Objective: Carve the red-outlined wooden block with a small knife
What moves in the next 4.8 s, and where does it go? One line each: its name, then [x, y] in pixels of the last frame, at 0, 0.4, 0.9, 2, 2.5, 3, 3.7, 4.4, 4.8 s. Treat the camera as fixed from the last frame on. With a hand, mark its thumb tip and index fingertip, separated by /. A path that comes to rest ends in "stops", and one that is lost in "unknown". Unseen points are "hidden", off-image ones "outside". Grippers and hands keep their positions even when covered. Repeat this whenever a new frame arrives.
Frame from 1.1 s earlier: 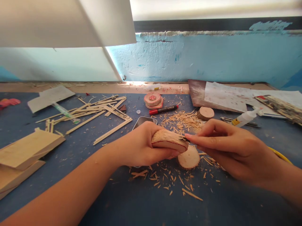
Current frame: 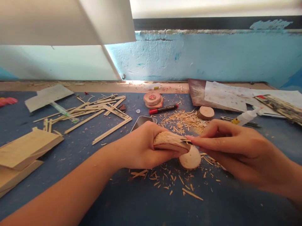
small wooden-handled carving knife: [189, 141] [187, 141] [186, 140] [195, 140] [189, 139] [183, 140] [195, 144] [192, 141] [182, 145]
left hand: [185, 161]/[172, 160] [182, 161]/[169, 161] [184, 160]/[172, 160] [182, 162]/[173, 162] [180, 161]/[170, 161] [181, 163]/[173, 165] [183, 161]/[176, 162] [184, 161]/[173, 161] [179, 164]/[169, 164]
right hand: [206, 149]/[185, 143] [202, 148]/[182, 141] [201, 148]/[183, 138] [214, 148]/[193, 142] [203, 146]/[186, 139] [199, 149]/[182, 138] [213, 148]/[193, 142] [207, 148]/[188, 139] [199, 153]/[180, 144]

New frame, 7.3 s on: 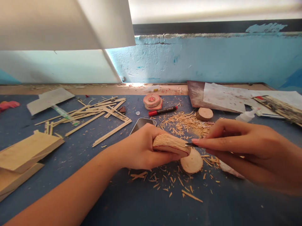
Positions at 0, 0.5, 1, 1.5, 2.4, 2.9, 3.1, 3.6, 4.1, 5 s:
small wooden-handled carving knife: [193, 145] [190, 145] [185, 144] [184, 143] [183, 142] [183, 143] [183, 142] [193, 134] [192, 140] [195, 141]
left hand: [181, 163]/[182, 164] [181, 163]/[181, 163] [183, 162]/[178, 162] [184, 162]/[175, 164] [182, 161]/[173, 164] [182, 162]/[176, 163] [182, 162]/[176, 163] [180, 165]/[180, 165] [182, 158]/[178, 146] [177, 161]/[182, 149]
right hand: [213, 153]/[192, 148] [210, 152]/[189, 145] [202, 150]/[182, 142] [200, 151]/[180, 142] [198, 150]/[179, 142] [200, 150]/[180, 141] [197, 150]/[179, 143] [204, 145]/[187, 132] [207, 148]/[187, 143] [209, 152]/[187, 138]

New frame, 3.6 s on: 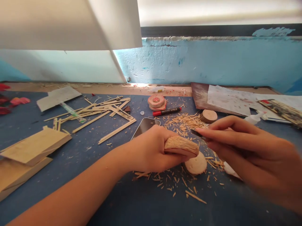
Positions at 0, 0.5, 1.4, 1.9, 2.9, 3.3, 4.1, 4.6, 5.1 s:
red-outlined wooden block: [182, 147] [175, 140] [176, 143] [178, 143] [179, 144] [182, 146] [179, 144] [180, 144] [184, 149]
small wooden-handled carving knife: [199, 134] [197, 140] [200, 141] [203, 145] [197, 139] [207, 139] [196, 142] [192, 139] [197, 138]
left hand: [185, 165]/[184, 165] [188, 158]/[183, 146] [182, 161]/[187, 149] [187, 165]/[196, 158] [189, 164]/[194, 159] [191, 167]/[198, 161] [190, 164]/[195, 159] [190, 164]/[195, 162] [193, 167]/[199, 164]
right hand: [210, 146]/[194, 132] [212, 148]/[193, 143] [214, 152]/[192, 138] [220, 153]/[196, 141] [209, 147]/[191, 139] [219, 147]/[197, 138] [216, 151]/[197, 151] [212, 149]/[195, 147] [218, 148]/[200, 146]

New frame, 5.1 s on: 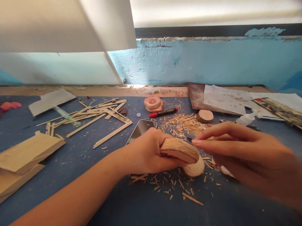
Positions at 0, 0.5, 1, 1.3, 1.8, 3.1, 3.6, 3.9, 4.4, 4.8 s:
small wooden-handled carving knife: [193, 140] [196, 142] [192, 145] [187, 143] [182, 145] [196, 174] [196, 146] [198, 148] [190, 145] [189, 144]
left hand: [189, 170]/[195, 166] [188, 168]/[196, 162] [188, 167]/[193, 162] [186, 165]/[188, 162] [188, 169]/[186, 169] [188, 172]/[195, 167] [188, 170]/[195, 161] [188, 169]/[192, 160] [189, 168]/[194, 161] [190, 168]/[194, 163]
right hand: [213, 150]/[195, 149] [218, 152]/[200, 147] [214, 154]/[195, 150] [208, 152]/[190, 148] [206, 154]/[187, 148] [205, 187]/[186, 166] [216, 156]/[194, 149] [219, 160]/[196, 152] [211, 157]/[188, 151] [208, 155]/[188, 146]

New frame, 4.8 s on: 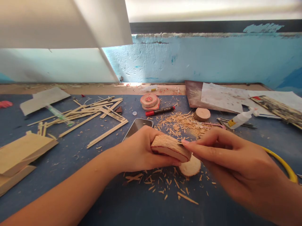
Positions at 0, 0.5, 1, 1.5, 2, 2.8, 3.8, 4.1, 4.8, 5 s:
red-outlined wooden block: [171, 148] [171, 148] [175, 153] [174, 152] [176, 155] [172, 142] [180, 154] [179, 151] stops
small wooden-handled carving knife: [183, 144] [189, 146] [188, 143] [191, 148] [181, 147] [192, 147] [237, 121] [226, 127] [228, 154] [212, 168]
left hand: [183, 169]/[188, 163] [183, 170]/[189, 161] [185, 173]/[190, 165] [183, 173]/[187, 165] [184, 176]/[183, 171] [184, 159]/[172, 138] [194, 179]/[186, 136] [190, 174]/[188, 142] [187, 169]/[195, 144] [189, 171]/[191, 150]
right hand: [202, 155]/[181, 146] [197, 151]/[194, 146] [197, 148]/[195, 145] [208, 157]/[196, 155] [200, 157]/[188, 154] [202, 152]/[191, 148] [215, 132]/[219, 136] [214, 128]/[216, 136] [238, 151]/[227, 173] [273, 104]/[250, 163]

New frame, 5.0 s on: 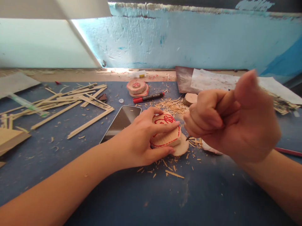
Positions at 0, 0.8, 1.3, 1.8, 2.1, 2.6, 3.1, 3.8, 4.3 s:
small wooden-handled carving knife: [190, 137] [184, 136] hidden hidden hidden [182, 136] [181, 137] hidden hidden

